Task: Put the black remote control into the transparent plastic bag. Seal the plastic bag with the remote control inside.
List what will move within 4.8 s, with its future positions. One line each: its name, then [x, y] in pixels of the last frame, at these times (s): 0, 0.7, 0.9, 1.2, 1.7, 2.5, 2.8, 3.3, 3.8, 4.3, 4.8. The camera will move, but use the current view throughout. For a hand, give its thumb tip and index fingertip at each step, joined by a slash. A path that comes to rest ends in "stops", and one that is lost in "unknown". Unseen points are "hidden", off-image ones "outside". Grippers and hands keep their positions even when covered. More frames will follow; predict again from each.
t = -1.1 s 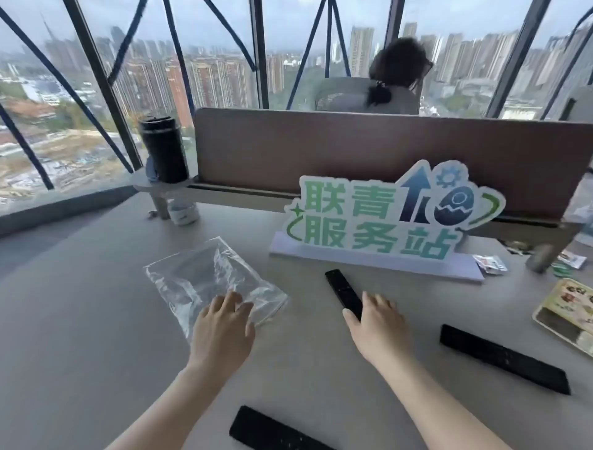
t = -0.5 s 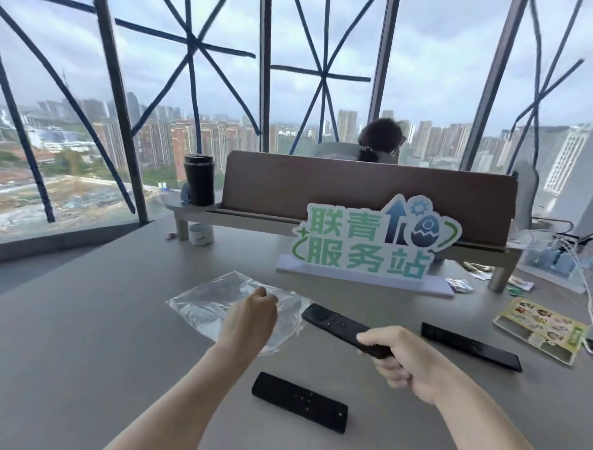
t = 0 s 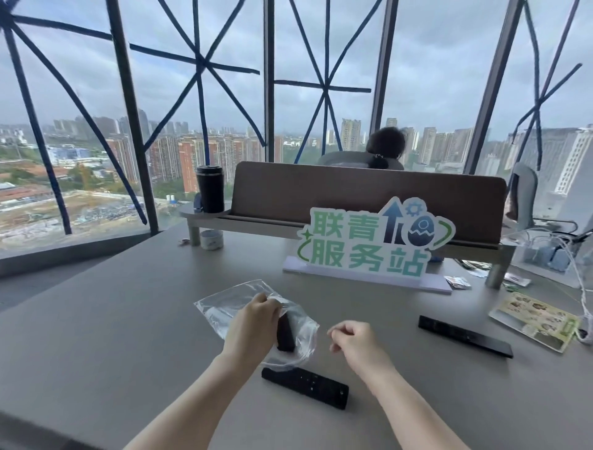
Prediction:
transparent plastic zip bag: [255, 320] [259, 327] [281, 338] [298, 342] [350, 323] [338, 341] [339, 350] [339, 350] [382, 304] [391, 338] [403, 329]
black remote control: [283, 330] hidden hidden hidden hidden hidden hidden hidden [364, 325] [373, 358] [380, 351]
black remote control: [305, 385] [374, 367] [343, 352] [329, 359] hidden hidden hidden hidden hidden [372, 388] [376, 374]
long black remote control: [465, 336] [465, 336] [465, 336] [465, 336] [461, 334] [433, 370] [375, 366] [361, 360] [394, 348] [411, 392] [417, 382]
left hand: [275, 306]/[274, 317] [306, 319]/[306, 326] [338, 306]/[340, 311] [345, 304]/[349, 309] [390, 262]/[393, 266] [387, 313]/[386, 320] [371, 322]/[371, 329] [327, 377]/[333, 361] [349, 245]/[346, 245] [332, 261]/[335, 255] [366, 237]/[371, 242]
right hand: [334, 333]/[326, 341] [383, 370]/[399, 386] [350, 352]/[357, 371] [405, 359]/[391, 359] [486, 341]/[490, 329] [460, 383]/[449, 384] [405, 347]/[402, 344] [416, 360]/[401, 349] [457, 266]/[434, 254] [452, 258]/[438, 253] [451, 241]/[452, 223]

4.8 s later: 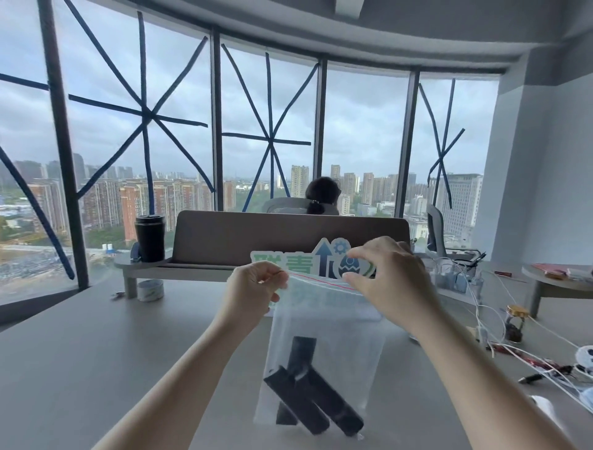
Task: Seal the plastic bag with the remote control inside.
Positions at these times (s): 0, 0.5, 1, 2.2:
transparent plastic zip bag: [320, 354] [322, 353] [320, 351] [204, 340]
black remote control: [296, 376] [294, 376] [295, 374] [182, 364]
black remote control: [296, 400] [287, 404] [284, 399] [173, 391]
long black remote control: [329, 400] [319, 406] [316, 409] [196, 387]
left hand: [283, 276]/[287, 280] [299, 263]/[301, 272] [290, 265]/[294, 271] [161, 263]/[165, 262]
right hand: [344, 275]/[346, 260] [306, 269]/[311, 274] [305, 265]/[310, 274] [244, 262]/[269, 273]

